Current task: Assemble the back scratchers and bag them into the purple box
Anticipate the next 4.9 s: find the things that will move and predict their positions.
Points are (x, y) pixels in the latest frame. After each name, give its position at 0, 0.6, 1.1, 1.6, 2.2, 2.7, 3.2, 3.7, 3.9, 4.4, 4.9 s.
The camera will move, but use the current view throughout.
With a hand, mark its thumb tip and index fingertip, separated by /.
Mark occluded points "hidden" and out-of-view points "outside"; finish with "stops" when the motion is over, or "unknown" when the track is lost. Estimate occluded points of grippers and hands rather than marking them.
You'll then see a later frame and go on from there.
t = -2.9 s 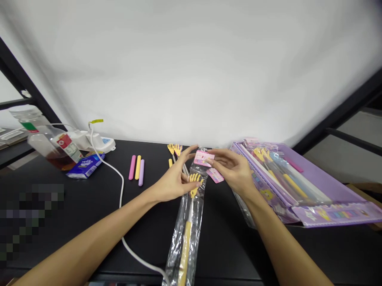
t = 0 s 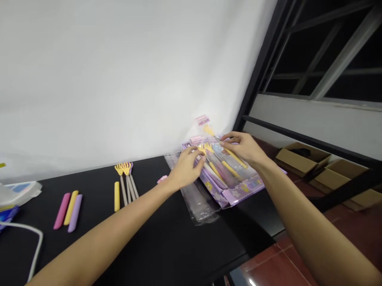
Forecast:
yellow back scratcher in clear bag: (223, 145) (223, 163) hidden hidden hidden hidden hidden hidden hidden hidden hidden
pink label card: (202, 120) (199, 140) hidden hidden hidden hidden hidden hidden hidden hidden hidden
telescopic rod with yellow claw: hidden hidden hidden (129, 185) (138, 189) (137, 184) (151, 170) (157, 175) (156, 175) (160, 175) (152, 181)
yellow handle grip: (71, 207) (71, 207) hidden hidden (104, 201) (105, 196) (105, 197) (105, 191) (109, 192) (113, 192) (120, 194)
pink handle grip: (62, 211) (62, 211) (59, 204) (79, 199) (101, 194) (109, 197) (119, 202) stops
purple handle grip: (75, 213) (75, 213) (71, 226) (99, 214) (128, 202) stops
telescopic rod with purple claw: (133, 181) (133, 181) (133, 181) (126, 185) (113, 192) (96, 198) stops
left hand: (203, 157)/(205, 151) (204, 164)/(205, 162) (105, 176)/(110, 171) unknown
right hand: (216, 145)/(219, 143) (209, 145)/(207, 146) (138, 179)/(139, 177) (137, 196)/(131, 194) (139, 199)/(145, 198) (137, 195)/(141, 194) (140, 169)/(147, 174) (152, 156)/(141, 174) (144, 164)/(141, 175) (144, 164)/(145, 182) (128, 177)/(143, 190)

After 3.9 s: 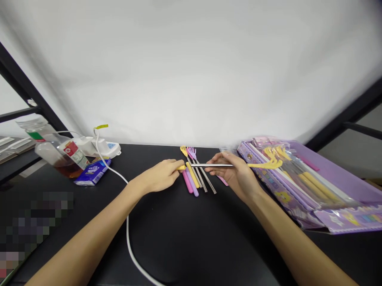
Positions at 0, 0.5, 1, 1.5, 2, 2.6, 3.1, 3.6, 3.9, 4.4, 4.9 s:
telescopic rod with yellow claw: (236, 165) (238, 166) (233, 170) (209, 166) (218, 152) (227, 153) (224, 151) (216, 156) (230, 151) (240, 147) (246, 147)
yellow handle grip: (180, 168) (185, 168) (199, 173) (191, 168) (156, 158) hidden hidden (165, 165) (158, 161) hidden hidden
left hand: (179, 169)/(179, 175) (188, 170)/(190, 169) (201, 177)/(198, 176) (190, 169)/(190, 168) (185, 161)/(180, 162) (183, 161)/(179, 162) (179, 161)/(175, 163) (184, 163)/(181, 166) (179, 159)/(177, 161) (183, 161)/(181, 161) (180, 158)/(177, 160)
right hand: (222, 151)/(216, 160) (223, 151)/(219, 169) (210, 160)/(219, 176) (216, 165)/(217, 167) (238, 147)/(242, 152) (266, 134)/(261, 146) (251, 141)/(252, 147) (228, 148)/(221, 153) (264, 134)/(248, 147) (247, 141)/(237, 147) (258, 137)/(254, 146)

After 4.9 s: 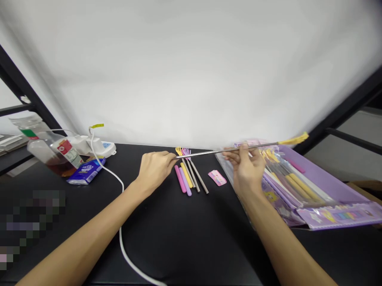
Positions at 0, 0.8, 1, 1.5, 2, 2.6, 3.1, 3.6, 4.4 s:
telescopic rod with yellow claw: (236, 149) (259, 149) (248, 150) (228, 154) (215, 156) (211, 157) (213, 159) (209, 156) (238, 155)
yellow handle grip: hidden hidden (135, 155) (119, 153) (123, 153) (133, 161) (178, 160) (172, 161) (162, 163)
left hand: (174, 159)/(172, 160) (165, 155)/(165, 156) (174, 156)/(177, 149) (165, 152)/(172, 153) (171, 156)/(178, 153) (180, 160)/(182, 155) (184, 161)/(180, 155) (180, 161)/(181, 157) (182, 162)/(185, 163)
right hand: (247, 140)/(244, 148) (267, 143)/(260, 146) (256, 144)/(256, 144) (283, 149)/(275, 149) (268, 144)/(261, 150) (261, 140)/(246, 154) (235, 146)/(238, 158) (228, 150)/(229, 155) (296, 142)/(280, 146)

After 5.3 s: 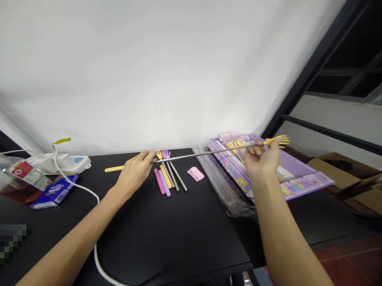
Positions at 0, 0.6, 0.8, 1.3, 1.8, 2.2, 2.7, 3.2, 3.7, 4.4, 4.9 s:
telescopic rod with yellow claw: (208, 153) (206, 154) (203, 157) (211, 155) (195, 152) (195, 149) (195, 148) (181, 161) (193, 149) (191, 150) (203, 149)
yellow handle grip: (117, 168) (118, 174) (113, 178) (113, 168) (113, 174) (115, 165) (143, 159) (160, 165) hidden hidden (127, 167)
left hand: (151, 160)/(155, 157) (166, 165)/(177, 159) (172, 165)/(173, 162) (164, 161)/(160, 167) (168, 161)/(167, 157) (157, 159)/(155, 157) (154, 160)/(149, 158) (167, 166)/(162, 164) (158, 160)/(156, 160) (164, 163)/(163, 163) (159, 159)/(165, 152)
right hand: (280, 138)/(268, 142) (272, 134)/(260, 138) (271, 135)/(258, 140) (286, 141)/(274, 145) (244, 131)/(241, 136) (236, 135)/(241, 138) (218, 139)/(224, 144) (183, 160)/(186, 163) (210, 141)/(215, 143) (193, 145)/(194, 153) (237, 130)/(230, 143)

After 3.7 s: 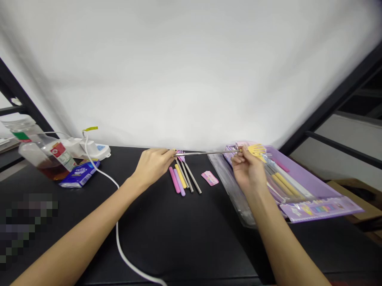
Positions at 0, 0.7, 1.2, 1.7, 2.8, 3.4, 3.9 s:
telescopic rod with yellow claw: (215, 153) (213, 154) (225, 154) (242, 159) (219, 155) (203, 165) (189, 154)
yellow handle grip: hidden hidden (148, 161) (135, 157) (171, 159) hidden hidden
left hand: (177, 158)/(175, 158) (184, 162)/(182, 162) (178, 157)/(184, 152) (186, 158)/(184, 159) (180, 160)/(178, 156) (183, 166)/(179, 163) (176, 162)/(179, 155)
right hand: (235, 147)/(238, 149) (218, 149)/(215, 156) (265, 140)/(253, 152) (309, 153)/(296, 159) (233, 149)/(235, 154) (206, 164)/(209, 168) (222, 150)/(217, 151)

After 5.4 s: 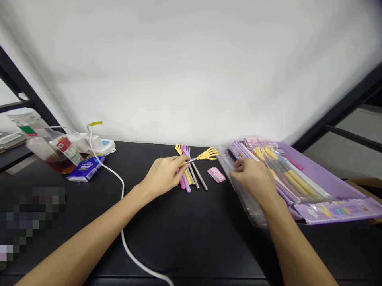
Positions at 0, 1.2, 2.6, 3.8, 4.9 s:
telescopic rod with yellow claw: (198, 158) (194, 146) (194, 166) (166, 144) (175, 141)
yellow handle grip: hidden (205, 173) hidden (183, 164) (186, 165)
clear plastic bag: (236, 176) (177, 166) (173, 158) (181, 159) (180, 151)
left hand: (185, 166)/(188, 163) (178, 150)/(175, 140) (179, 149)/(168, 138) (186, 155)/(178, 138) (193, 164)/(195, 153)
right hand: (236, 171)/(234, 166) (194, 161)/(188, 156) (202, 171)/(203, 170) (189, 176)/(209, 170) (190, 179)/(196, 174)

